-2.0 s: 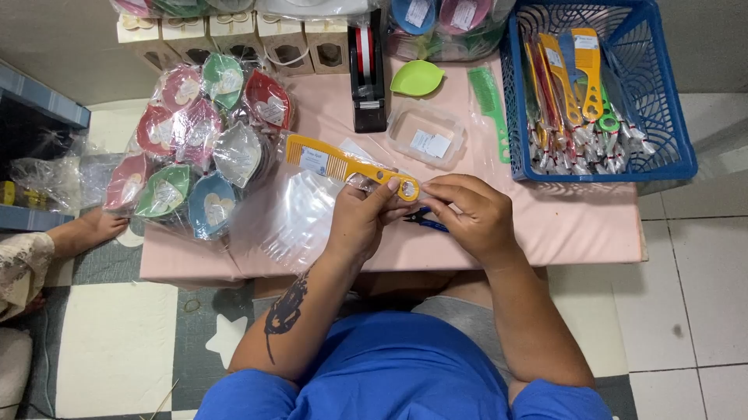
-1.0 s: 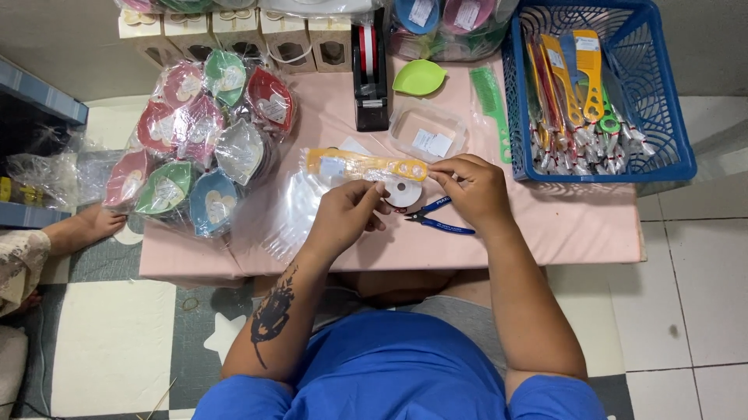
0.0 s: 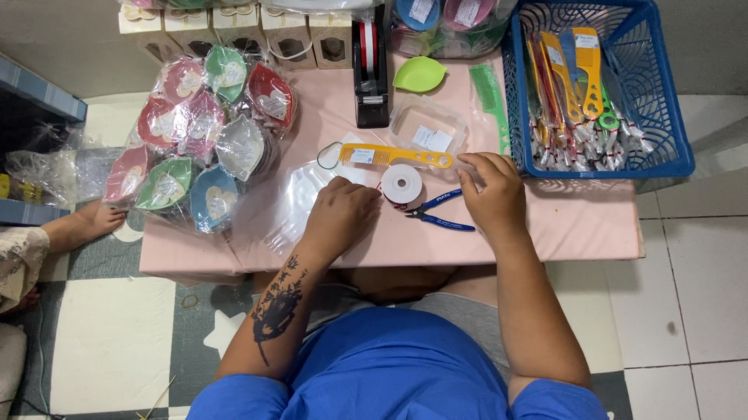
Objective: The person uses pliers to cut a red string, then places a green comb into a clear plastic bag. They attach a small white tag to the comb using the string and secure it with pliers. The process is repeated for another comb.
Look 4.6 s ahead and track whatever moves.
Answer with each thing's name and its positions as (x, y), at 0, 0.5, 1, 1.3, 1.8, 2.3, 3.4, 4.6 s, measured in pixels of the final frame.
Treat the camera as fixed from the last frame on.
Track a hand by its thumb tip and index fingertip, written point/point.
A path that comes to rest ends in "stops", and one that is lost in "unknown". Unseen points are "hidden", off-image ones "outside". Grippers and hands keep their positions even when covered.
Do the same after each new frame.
blue-handled cutting pliers: (435, 213) (433, 211) (448, 215) (445, 209) (425, 197) (424, 199) (428, 203) (425, 205)
short red twist tie: hidden hidden (394, 186) (399, 183) (399, 188) (401, 191) (402, 199) (404, 200)
left hand: (373, 207)/(376, 197) (383, 211)/(388, 205) (389, 195)/(396, 188) (391, 197)/(398, 183) (392, 201)/(402, 184) (392, 204)/(403, 187) (397, 208)/(409, 192) (410, 212)/(406, 197)
right hand: (459, 169)/(459, 158) (435, 227)/(438, 195) (450, 229)/(452, 199) (446, 224)/(438, 197) (427, 209)/(432, 181) (423, 209)/(432, 185) (430, 202)/(441, 190) (422, 203)/(446, 198)

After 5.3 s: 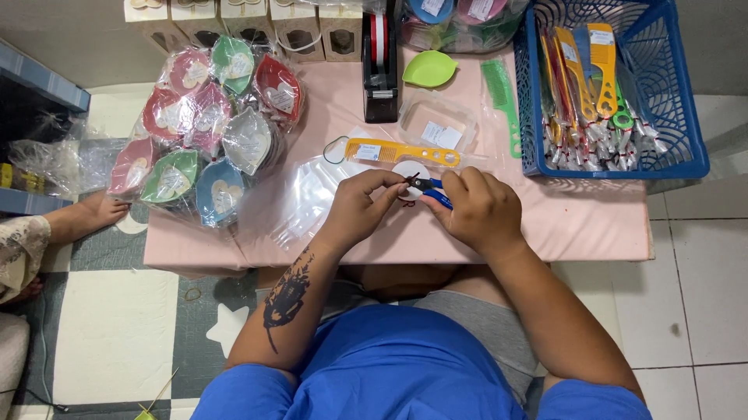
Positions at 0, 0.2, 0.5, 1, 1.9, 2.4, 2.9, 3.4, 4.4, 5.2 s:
left hand: (403, 189)/(407, 184) (401, 185)/(409, 181) (402, 188)/(409, 190) (399, 186)/(406, 188) (402, 188)/(407, 190) (403, 188)/(408, 194) (403, 184)/(409, 190) (404, 184)/(407, 194) stops
right hand: (424, 196)/(451, 180) (419, 197)/(446, 181) (432, 194)/(436, 216) (424, 199)/(436, 207) (420, 199)/(450, 200) (427, 201)/(439, 218) (423, 200)/(436, 208) (424, 202)/(440, 201) (425, 204)/(437, 204) (430, 199)/(438, 231)

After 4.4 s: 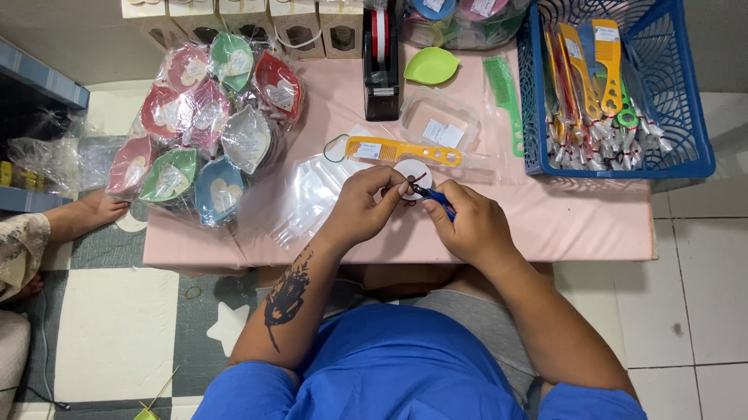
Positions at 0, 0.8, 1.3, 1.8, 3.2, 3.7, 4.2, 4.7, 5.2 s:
blue-handled cutting pliers: (435, 196) (426, 197) (432, 199) (436, 197) (434, 200) (439, 201) (448, 216) (461, 216) (459, 222)
left hand: (406, 184)/(407, 195) (408, 187)/(409, 198) (409, 184)/(412, 196) (409, 183)/(410, 198) (410, 189)/(409, 204) (401, 179)/(403, 167) (428, 191)/(430, 189) (419, 185)/(418, 181) (412, 179)/(414, 176)
right hand: (427, 203)/(439, 202) (432, 198)/(440, 230) (429, 201)/(437, 217) (426, 205)/(444, 202) (427, 202)/(445, 208) (434, 202)/(446, 213) (434, 224)/(451, 202) (450, 222)/(454, 194) (461, 182)/(466, 163)

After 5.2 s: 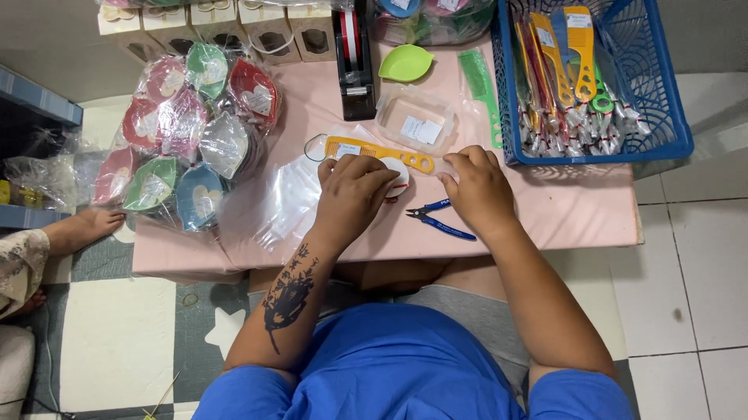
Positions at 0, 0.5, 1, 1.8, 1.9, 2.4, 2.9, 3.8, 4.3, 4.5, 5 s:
orange comb in clear plastic sleeve: (380, 153) (382, 150) (369, 131) (374, 212) (373, 214) (367, 217) (385, 205) (385, 210) (382, 208) (382, 211) (374, 218)
left hand: (392, 179)/(394, 175) (381, 170)/(386, 159) (384, 167)/(380, 139) (394, 217)/(397, 207) (389, 220)/(395, 211) (372, 230)/(373, 213) (396, 208)/(401, 202) (396, 215)/(396, 217) (391, 215)/(395, 214) (397, 221)/(396, 207) (391, 229)/(386, 216)
right hand: (445, 179)/(448, 160) (440, 167)/(442, 150) (438, 145)/(435, 139) (438, 173)/(434, 166) (436, 175)/(435, 160) (424, 194)/(419, 184) (416, 204)/(412, 167) (416, 213)/(404, 195) (411, 208)/(405, 200) (409, 209)/(406, 202) (400, 211)/(398, 204)

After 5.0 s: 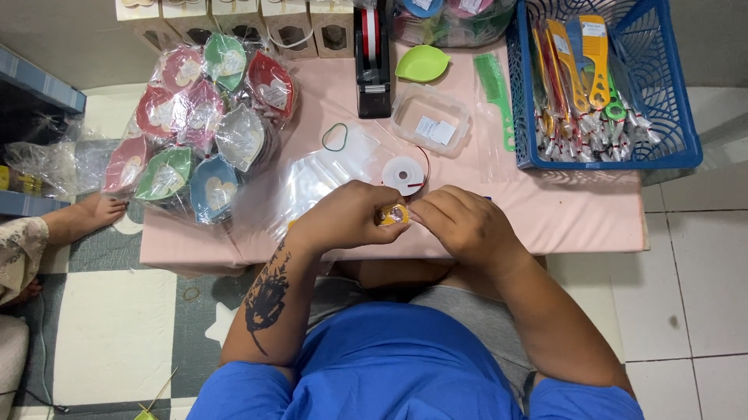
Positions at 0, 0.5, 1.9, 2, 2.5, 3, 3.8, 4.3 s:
orange comb in clear plastic sleeve: (387, 216) (306, 212) (390, 208) (390, 211) (304, 240) (285, 245) (367, 222) (413, 209)
left hand: (400, 228)/(395, 214) (400, 220)/(404, 210) (409, 218)/(402, 193) (407, 221)/(405, 192) (404, 212)/(399, 212) (375, 198)/(379, 199) (400, 197)/(406, 197) (413, 200)/(418, 199)
right hand: (413, 210)/(410, 203) (424, 209)/(420, 216) (417, 203)/(415, 205) (413, 206)/(411, 208) (419, 201)/(414, 196) (424, 187)/(427, 172) (433, 181)/(432, 173) (428, 190)/(425, 183)

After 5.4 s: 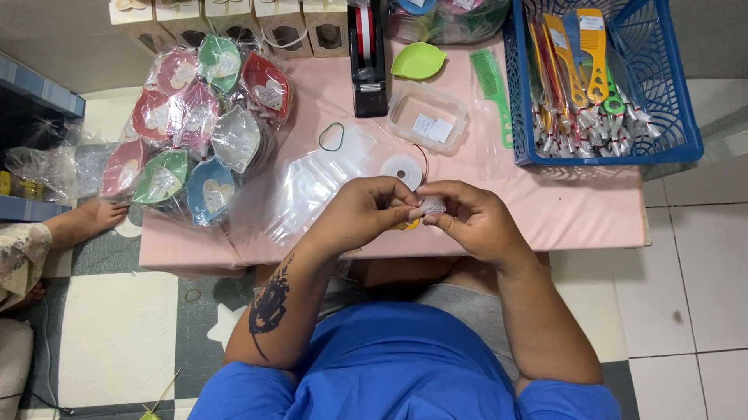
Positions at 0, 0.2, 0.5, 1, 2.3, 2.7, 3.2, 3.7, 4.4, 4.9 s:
orange comb in clear plastic sleeve: (403, 224) (407, 223) (412, 215) (416, 211) (414, 213) (407, 209) (399, 207) (391, 215) (323, 243) (418, 222)
short red twist tie: (420, 203) (420, 206) (423, 201) (424, 198) (429, 203) (429, 203) (427, 202) (430, 200) (431, 193) (437, 207)
left hand: (414, 217)/(414, 209) (416, 215)/(415, 210) (417, 209)/(420, 202) (418, 204)/(419, 192) (422, 201)/(423, 194) (424, 207)/(423, 199) (423, 204)/(421, 197) (424, 197)/(424, 197) (420, 187)/(426, 190) (425, 210)/(428, 201)
right hand: (430, 220)/(426, 192) (429, 213)/(428, 203) (428, 203)/(429, 194) (432, 197)/(433, 190) (435, 196)/(435, 192) (435, 198)/(435, 192) (432, 206)/(447, 167) (434, 203)/(453, 170) (436, 200)/(441, 168) (434, 215)/(437, 205)

